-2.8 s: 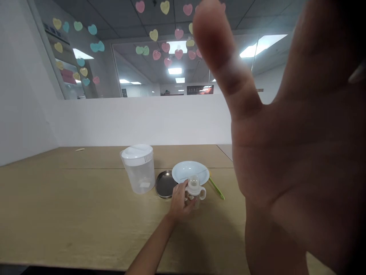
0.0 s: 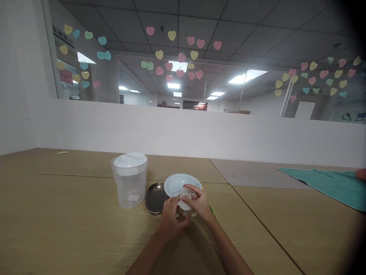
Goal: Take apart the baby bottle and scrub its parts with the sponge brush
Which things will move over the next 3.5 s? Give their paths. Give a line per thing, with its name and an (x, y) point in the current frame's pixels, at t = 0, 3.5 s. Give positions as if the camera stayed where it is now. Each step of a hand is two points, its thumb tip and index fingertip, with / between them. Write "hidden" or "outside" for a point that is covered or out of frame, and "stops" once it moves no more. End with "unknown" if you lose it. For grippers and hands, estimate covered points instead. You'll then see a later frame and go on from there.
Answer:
clear dome bottle cap: (186, 195) (178, 192)

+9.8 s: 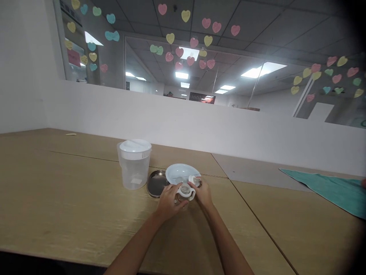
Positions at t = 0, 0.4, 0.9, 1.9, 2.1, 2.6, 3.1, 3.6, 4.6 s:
white screw collar ring: (193, 181) (196, 176) (196, 176) (198, 177) (199, 180) (193, 186) (190, 182) (187, 185) (170, 174)
silicone nipple with straw: (198, 180) (201, 180) (199, 179) (199, 178) (199, 180) (196, 182) (192, 184) (196, 180) (203, 173)
left hand: (187, 201)/(183, 184) (187, 201)/(183, 184) (187, 201)/(183, 184) (185, 198)/(181, 181) (181, 194)/(179, 181) (191, 194)/(193, 186) (185, 197)/(186, 186) (187, 192)/(183, 177) (172, 179)/(167, 169)
right hand: (190, 182)/(195, 179) (195, 179)/(198, 174) (198, 182)/(195, 172) (196, 179)/(199, 171) (195, 179)/(197, 175) (195, 178)/(193, 184) (188, 183)/(186, 178) (181, 186)/(181, 179) (209, 173)/(203, 174)

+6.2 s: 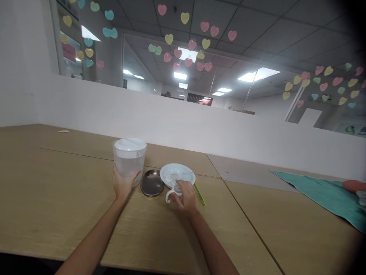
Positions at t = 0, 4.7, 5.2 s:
translucent pitcher with white lid: (130, 161) (146, 164) (154, 170)
left hand: (139, 171)/(114, 164) (147, 179)/(133, 164) (149, 184)/(139, 170)

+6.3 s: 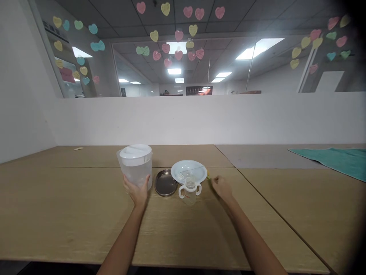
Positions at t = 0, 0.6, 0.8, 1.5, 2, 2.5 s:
clear dome bottle cap: (182, 176) (182, 176) (183, 176) (183, 176) (172, 170) (172, 172)
yellow sponge brush with green handle: (210, 179) (225, 168) (222, 161) (209, 160) (197, 163) (193, 169)
left hand: (149, 175)/(123, 175) (175, 175)/(179, 172) (188, 173)/(188, 177) (181, 172)/(185, 175) (173, 172)/(173, 169) (174, 171)/(176, 171)
right hand: (213, 179)/(216, 182) (225, 176)/(224, 175) (223, 169)/(223, 167) (213, 169)/(211, 166) (206, 169)/(202, 175) (199, 175)/(201, 180)

